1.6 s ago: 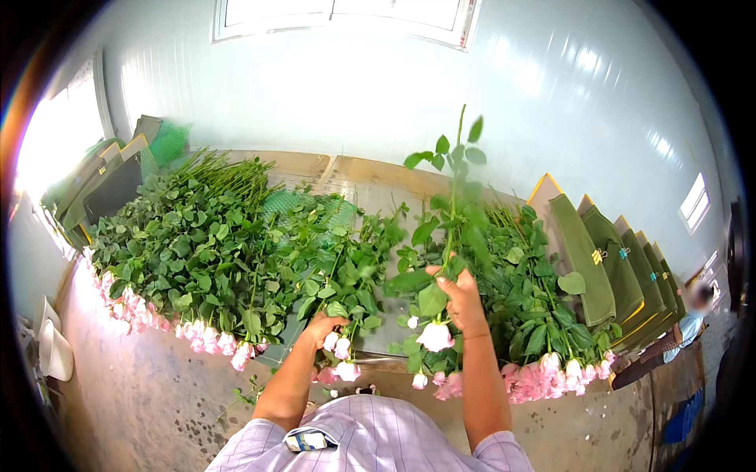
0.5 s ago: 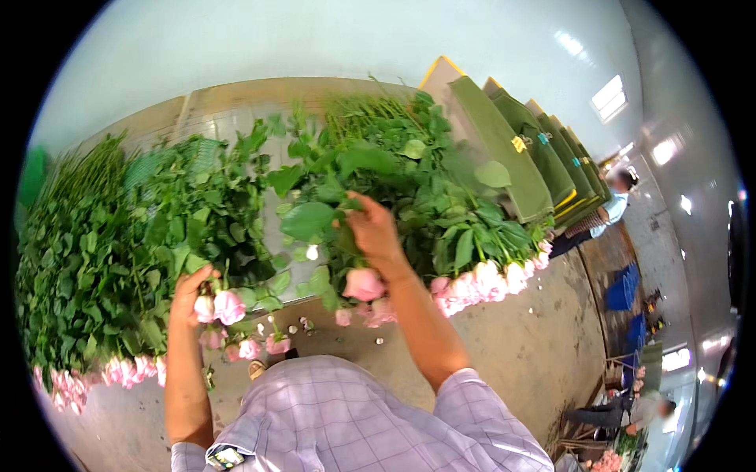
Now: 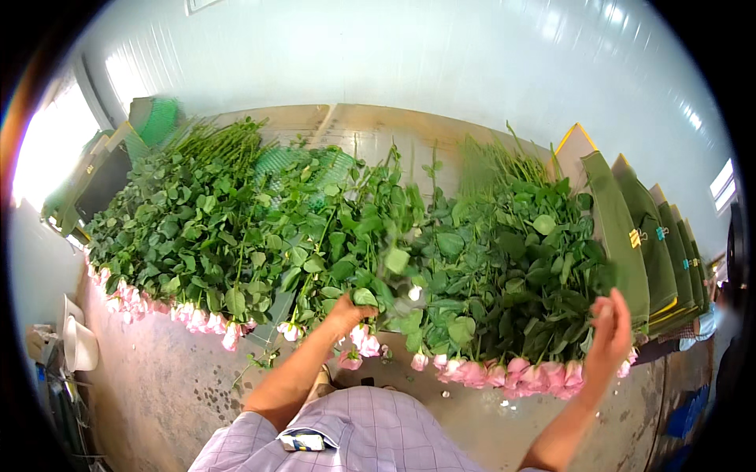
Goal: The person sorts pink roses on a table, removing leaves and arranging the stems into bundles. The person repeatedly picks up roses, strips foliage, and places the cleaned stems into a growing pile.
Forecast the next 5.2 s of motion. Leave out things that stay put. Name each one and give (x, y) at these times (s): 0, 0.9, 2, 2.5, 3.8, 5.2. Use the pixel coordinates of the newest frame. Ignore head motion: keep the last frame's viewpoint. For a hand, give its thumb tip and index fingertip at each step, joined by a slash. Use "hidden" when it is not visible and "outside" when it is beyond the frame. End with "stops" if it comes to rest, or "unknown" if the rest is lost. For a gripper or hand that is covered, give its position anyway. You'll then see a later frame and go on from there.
small bunch of pink roses: (371, 260) (370, 259) (379, 234) (387, 233) hidden hidden
few leafy pink roses: hidden hidden hidden (328, 249) (351, 230) (384, 246)
left hand: (377, 310)/(373, 300) (367, 337)/(360, 320) (368, 303)/(368, 300) (376, 305)/(376, 291) (347, 263)/(344, 248) (372, 299)/(371, 284)
right hand: (595, 312)/(600, 297) (413, 296)/(417, 292) (397, 283)/(397, 280) (390, 282)/(388, 278) (617, 349)/(616, 333) (414, 251)/(421, 247)

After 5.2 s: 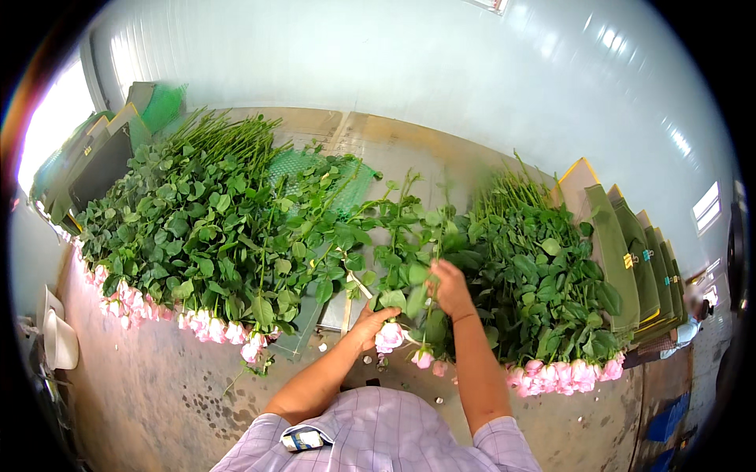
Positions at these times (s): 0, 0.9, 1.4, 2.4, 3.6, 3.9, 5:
few leafy pink roses: (404, 260) (412, 259) (572, 277) (631, 322) hidden hidden hidden
single pink rose: hidden hidden (392, 265) (634, 265) (657, 309) (645, 343) hidden
left hand: (398, 311)/(394, 296) (402, 317)/(399, 292) (376, 311)/(377, 305) (608, 261)/(610, 258) (503, 319)/(494, 298) (391, 379)/(384, 369) (267, 298)/(258, 282)
right hand: (438, 267)/(440, 263) (408, 277)/(418, 268) (575, 321)/(581, 302) (650, 307)/(647, 296) (648, 331)/(652, 326) (629, 332)/(630, 321) (595, 372)/(598, 357)

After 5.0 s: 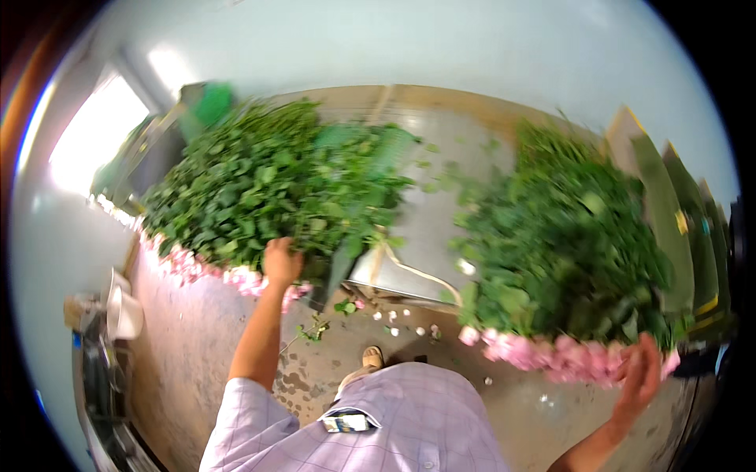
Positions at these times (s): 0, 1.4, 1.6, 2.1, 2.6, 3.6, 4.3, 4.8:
leafy pink rose stems: hidden (362, 207) (381, 202) (452, 224) (457, 229) (519, 238) (669, 298) hidden
long-stemmed pink rose: hidden (333, 217) (348, 218) (358, 202) (422, 222) (399, 220) (667, 246) (697, 264)
left hand: (299, 259)/(290, 245) (333, 250)/(329, 242) (361, 268)/(344, 253) (368, 253)/(366, 234) (430, 252)/(430, 254) (388, 239)/(392, 238) (656, 315)/(653, 287) (689, 308)/(688, 288)
right hand: (629, 355)/(634, 335) (371, 233)/(371, 231) (391, 227)/(391, 218) (438, 258)/(433, 256) (437, 267)/(440, 265) (497, 285)/(501, 259) (671, 321)/(669, 307) (689, 314)/(694, 295)

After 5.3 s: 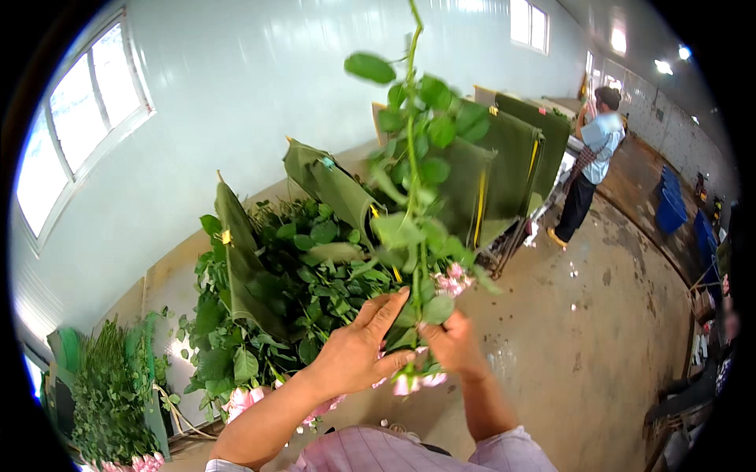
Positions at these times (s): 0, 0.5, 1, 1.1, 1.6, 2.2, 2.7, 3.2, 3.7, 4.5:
long-stemmed pink rose: (408, 248) (420, 258) hidden hidden hidden hidden hidden hidden hidden hidden
pink rose with crooked stem: (416, 201) (428, 252) hidden hidden hidden hidden hidden hidden hidden hidden
bunch of pink roses: hidden hidden hidden hidden hidden (134, 429) (128, 423) (136, 391) (153, 379) (144, 383)
left hand: (401, 359)/(389, 296) (232, 450)/(224, 438) outside outside outside outside (139, 447)/(133, 445) (107, 439)/(96, 428) (106, 447)/(101, 442) (113, 452)/(102, 443)
right hand: (417, 321)/(412, 305) (419, 239)/(418, 229) (411, 282)/(413, 274) (390, 329)/(390, 322) (291, 465)/(292, 463) (140, 424)/(153, 427) (137, 438)/(140, 440) (148, 421)/(152, 422) (163, 404)/(165, 394) (154, 402)/(154, 393)

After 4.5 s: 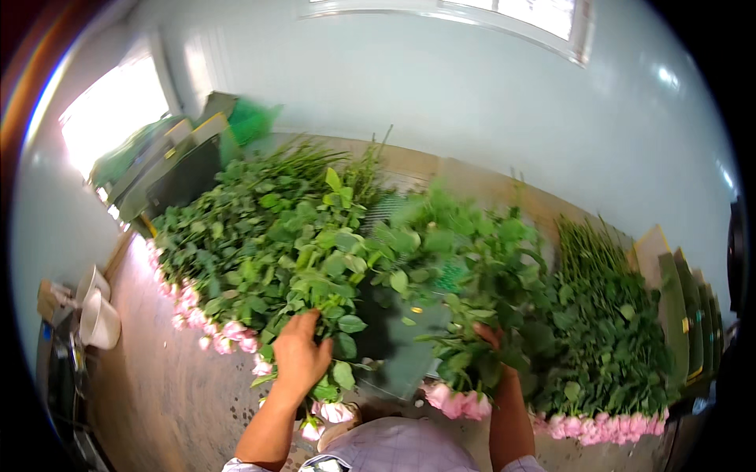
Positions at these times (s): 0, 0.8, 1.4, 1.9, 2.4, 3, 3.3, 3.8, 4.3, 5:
bunch of pink roses: (484, 301) (505, 308) (491, 305) (489, 311) (601, 367) stops
bunch of pink roses: (331, 277) (381, 299) (381, 299) (381, 299) hidden hidden hidden hidden hidden hidden
pale pink rose: hidden hidden hidden (457, 323) (509, 295) (557, 293) (570, 307) (593, 319) (545, 337) (560, 378)
large open pink rose: hidden hidden hidden hidden (537, 295) (578, 279) (597, 295) (637, 336) (639, 373) (589, 352)
small pink rose: hidden hidden hidden (511, 329) (564, 302) (601, 291) (617, 307) (656, 336) (652, 373) (613, 324)
left hand: (327, 336)/(319, 310) (461, 351)/(469, 354) (464, 352)/(463, 344) (449, 347)/(446, 325) (518, 294)/(516, 295) (573, 294)/(566, 299) (585, 304)/(581, 308) (608, 344)/(599, 312) (534, 390)/(533, 365) (598, 347)/(596, 354)
right hand: (490, 336)/(481, 319) (489, 326)/(491, 317) (485, 339)/(488, 334) (501, 335)/(502, 334) (577, 277)/(559, 276) (613, 273)/(595, 265) (636, 292)/(614, 271) (669, 311)/(655, 296) (654, 353)/(648, 347) (616, 304)/(611, 308)

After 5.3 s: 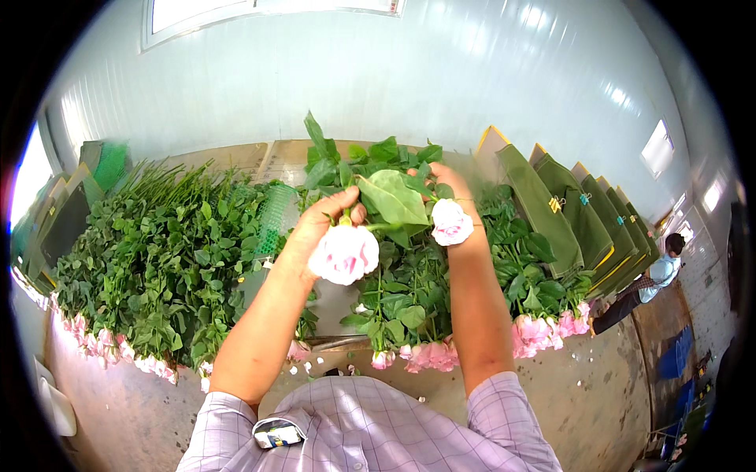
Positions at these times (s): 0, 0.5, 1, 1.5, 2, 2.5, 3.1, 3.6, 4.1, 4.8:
bunch of pink roses: (249, 241) (249, 241) (249, 241) (249, 241) (249, 241) (249, 241) (249, 241) (249, 241) (302, 266) (267, 249)
large open pink rose: (348, 206) (321, 187) (322, 182) (343, 194) (361, 190) (385, 194) (343, 197) (390, 291) (429, 270) hidden
small pink rose: (437, 191) (441, 248) (440, 269) hidden hidden hidden hidden hidden hidden hidden
left hand: (350, 191)/(353, 202) (330, 164)/(337, 176) (316, 168)/(331, 182) (344, 171)/(358, 186) (373, 170)/(384, 190) (394, 181)/(410, 210) (340, 182)/(351, 196) (357, 337)/(359, 338) (289, 336)/(276, 318) (289, 301)/(293, 296)
right hand: (428, 170)/(418, 175) (439, 261)/(439, 247) (440, 270)/(444, 259) (394, 264)/(397, 251) (421, 258)/(424, 241) (448, 275)/(447, 260) (390, 319)/(393, 310) (383, 265)/(377, 262) (428, 254)/(430, 263) (309, 307)/(314, 301)

